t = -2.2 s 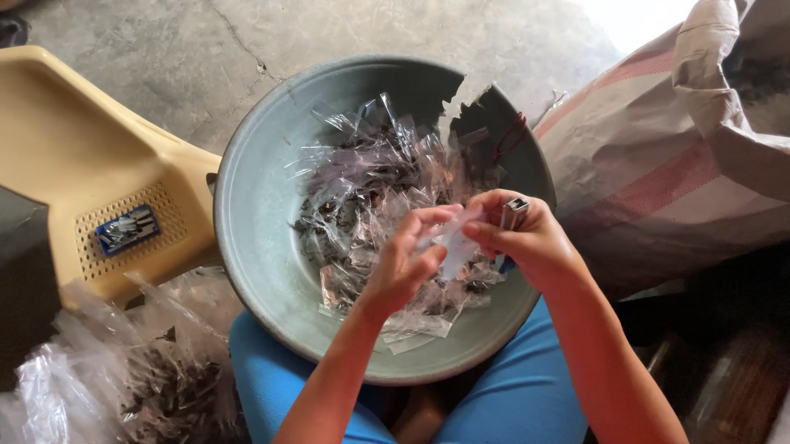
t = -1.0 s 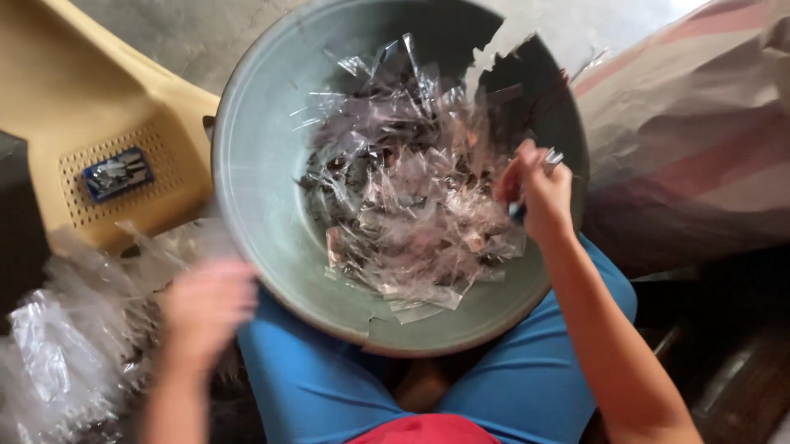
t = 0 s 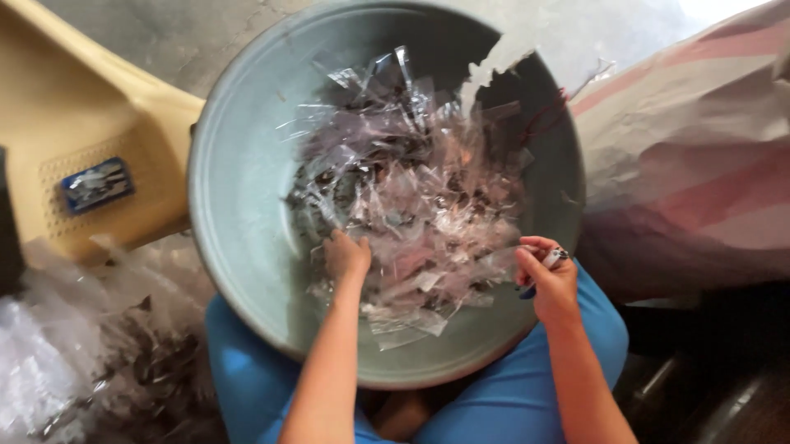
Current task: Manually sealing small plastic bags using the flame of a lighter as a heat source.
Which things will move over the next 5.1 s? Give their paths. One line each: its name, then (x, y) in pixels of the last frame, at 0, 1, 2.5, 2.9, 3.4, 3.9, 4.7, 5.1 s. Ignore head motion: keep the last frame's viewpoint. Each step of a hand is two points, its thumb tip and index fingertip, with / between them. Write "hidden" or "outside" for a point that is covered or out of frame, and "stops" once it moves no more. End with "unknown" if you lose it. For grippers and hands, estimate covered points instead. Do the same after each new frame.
small blue and silver stapler: (544, 269) (533, 247) (561, 246) (563, 240) (635, 255) (585, 244) (549, 256) (554, 238)
bunch of clear plastic sachets: (495, 264) (472, 270) (480, 270) (481, 273) (531, 258) (503, 240) (483, 269) (478, 265)
left hand: (364, 239)/(341, 238) (445, 227)/(447, 197) (467, 224)/(471, 233) (500, 288)/(490, 286) (401, 256)/(405, 245) (408, 226)/(410, 224) (466, 229)/(465, 226) (497, 274)/(502, 256)
right hand: (521, 253)/(525, 239) (484, 240)/(485, 211) (497, 252)/(506, 201) (496, 250)/(507, 238) (580, 256)/(588, 247) (532, 243)/(542, 241) (495, 262)/(506, 199) (497, 246)/(503, 232)

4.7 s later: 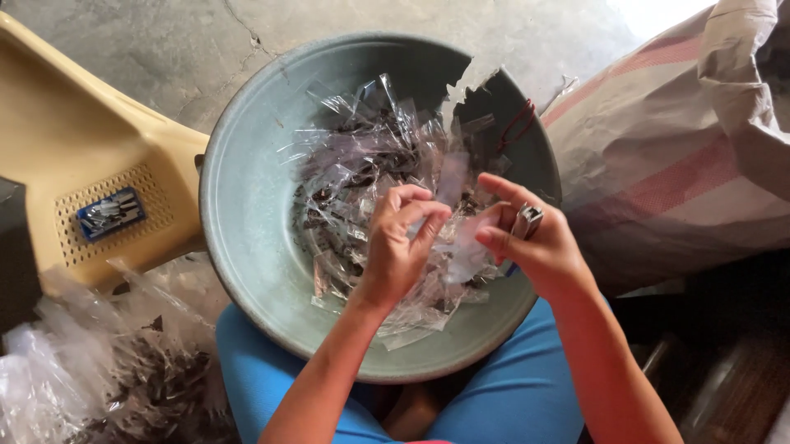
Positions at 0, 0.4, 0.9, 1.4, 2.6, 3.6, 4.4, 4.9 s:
small blue and silver stapler: (522, 229) (526, 214) (555, 212) (527, 226) (476, 222) (435, 295) (467, 248) (506, 226)
bunch of clear plastic sachets: (467, 247) (463, 244) (479, 211) (468, 244) (435, 241) hidden hidden hidden
bunch of clear plastic sachets: hidden hidden hidden hidden hidden hidden (420, 266) (434, 248)
left hand: (449, 213)/(448, 212) (478, 247)/(482, 234) (324, 278)/(311, 270) (413, 213)/(412, 206) (431, 248)/(432, 265) unknown
right hand: (476, 239)/(481, 185) (477, 226)/(482, 214) (512, 218)/(517, 209) (484, 232)/(486, 223) (478, 188)/(453, 198) (436, 294)/(430, 289) (454, 250)/(448, 246) (461, 224)/(461, 218)

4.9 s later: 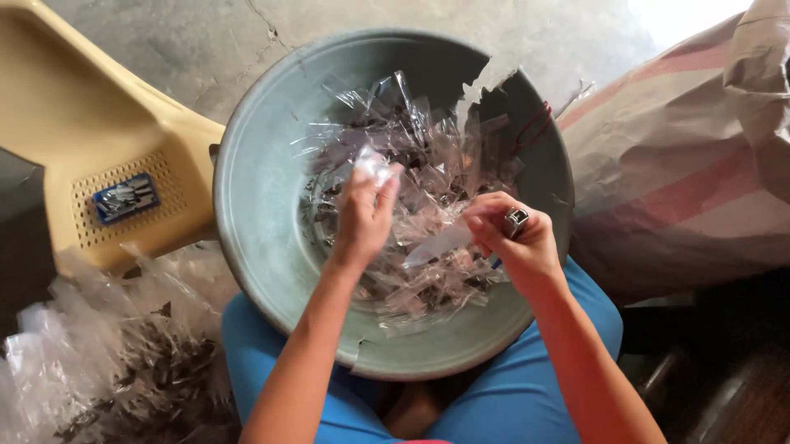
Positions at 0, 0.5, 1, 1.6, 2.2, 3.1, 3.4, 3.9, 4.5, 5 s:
small blue and silver stapler: (512, 227) (497, 225) (570, 227) (549, 225) (521, 228) (551, 223) (515, 220) (582, 207) (510, 217) (544, 203)
bunch of clear plastic sachets: (438, 245) (444, 242) (497, 226) (487, 242) (468, 237) (488, 244) (453, 237) (502, 203) (456, 238) (464, 225)
left hand: (397, 183)/(403, 169) (439, 257)/(460, 249) (407, 257)/(396, 262) (381, 248)/(376, 252) (433, 197)/(445, 201) (417, 198)/(440, 198) (459, 235)/(475, 237) (405, 294)/(395, 285) (454, 213)/(437, 173) (463, 237)/(470, 267)
right hand: (467, 223)/(468, 216) (462, 230)/(464, 219) (536, 216)/(541, 212) (520, 216)/(524, 213) (482, 234)/(479, 197) (495, 233)/(500, 213) (471, 231)/(475, 216) (530, 204)/(538, 199) (471, 227)/(474, 200) (500, 181)/(509, 153)

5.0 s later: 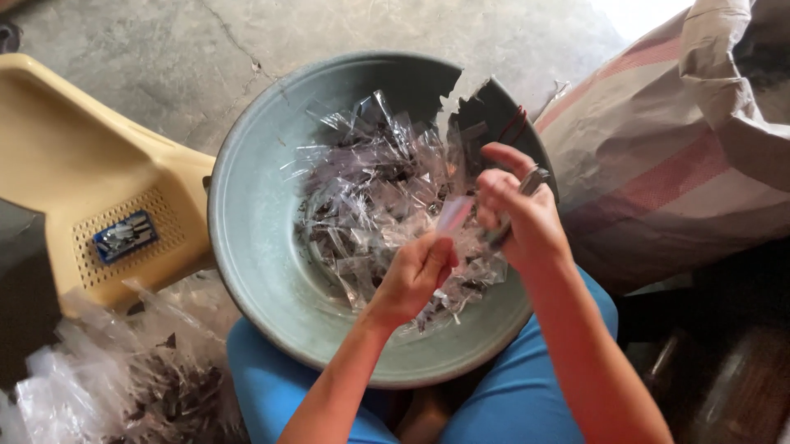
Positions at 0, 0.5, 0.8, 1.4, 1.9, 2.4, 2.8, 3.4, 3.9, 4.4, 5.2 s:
small blue and silver stapler: (521, 200) (460, 220) (500, 201) (459, 249) (468, 271) (510, 237) (517, 244) (515, 255) (489, 249) (496, 215) (536, 205)
bunch of clear plastic sachets: (448, 228) (436, 250) (391, 271) (59, 389) hidden hidden hidden hidden hidden hidden hidden
loose handful of clear plastic sachets: hidden hidden hidden hidden hidden (429, 179) (389, 152) hidden hidden hidden hidden
bunch of clear plastic sachets: hidden hidden hidden hidden hidden hidden hidden hidden hidden (458, 215) (481, 250)
left hand: (448, 240)/(458, 268) (441, 262)/(439, 273) (351, 323)/(355, 324) (97, 397)/(42, 402) (411, 174)/(380, 145) (437, 211)/(421, 190) (407, 179)/(406, 172) (410, 254)/(382, 233) (412, 219)/(412, 219) (436, 217)/(445, 224) (471, 300)/(465, 314)
right hand: (477, 183)/(485, 156) (471, 167)/(451, 215) (514, 159)/(506, 195) (448, 254)/(455, 246) (454, 278)/(450, 270) (490, 230)/(485, 226) (493, 235)/(489, 231) (490, 245)/(487, 241) (463, 244)/(462, 236) (477, 185)/(473, 182) (492, 212)/(496, 207)

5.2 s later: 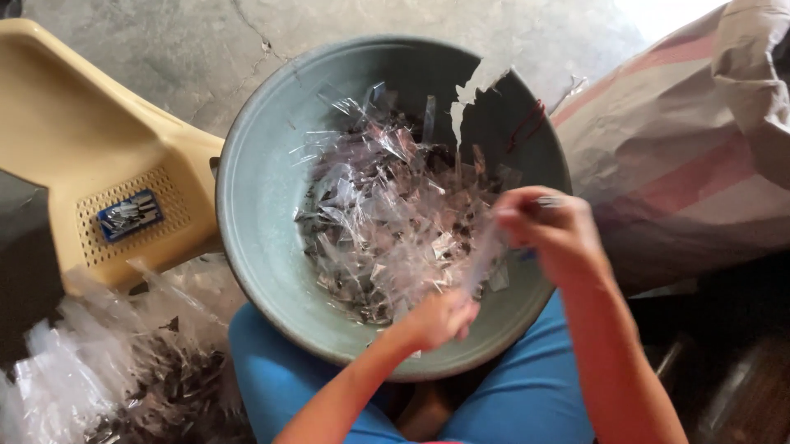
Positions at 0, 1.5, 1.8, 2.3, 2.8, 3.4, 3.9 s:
small blue and silver stapler: (542, 215) (624, 218) (602, 218) (526, 213) (499, 217) (499, 206) (477, 271)
bunch of clear plastic sachets: (483, 257) (525, 246) (515, 214) (469, 236) (457, 219) (432, 269) hidden
left hand: (469, 307)/(463, 320) (449, 288)/(450, 277) (416, 227)/(416, 225) (470, 221)/(471, 210) (468, 228)/(470, 252) (391, 313)/(397, 305) unknown
right hand: (496, 219)/(500, 215) (561, 215)/(568, 203) (548, 220)/(553, 215) (485, 209)/(487, 202) (495, 185)/(494, 173) (510, 154)/(498, 197) (459, 250)/(462, 256)

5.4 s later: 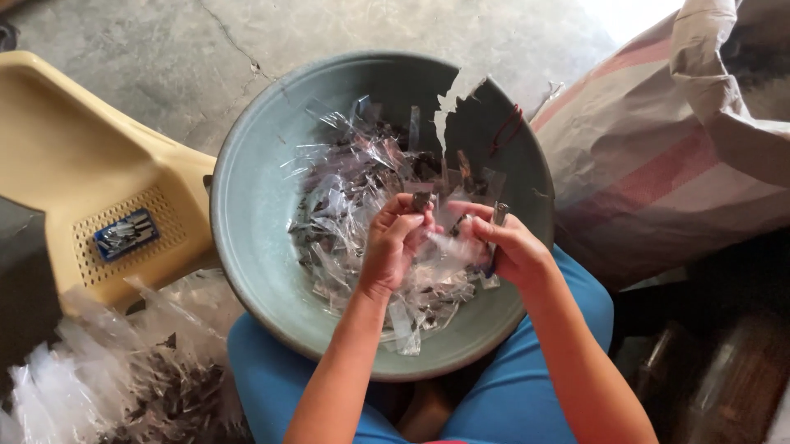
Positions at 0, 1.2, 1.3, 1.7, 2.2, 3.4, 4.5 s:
small blue and silver stapler: (495, 231) (537, 235) (539, 237) (523, 243) (500, 222) (578, 206) (572, 215)
bunch of clear plastic sachets: (454, 244) (480, 235) (483, 238) (471, 252) (451, 246) (506, 206) (512, 219)
left hand: (421, 213)/(421, 203) (425, 284)/(412, 252) (424, 290)/(410, 255) (417, 235)/(422, 226) (454, 246)/(459, 223) (428, 272)/(429, 271) (434, 251)/(435, 253)
right hand: (476, 219)/(458, 207) (508, 224)/(509, 217) (510, 223)/(511, 217) (489, 237)/(487, 222) (462, 219)/(464, 212) (536, 203)/(545, 203) (533, 208)/(537, 205)

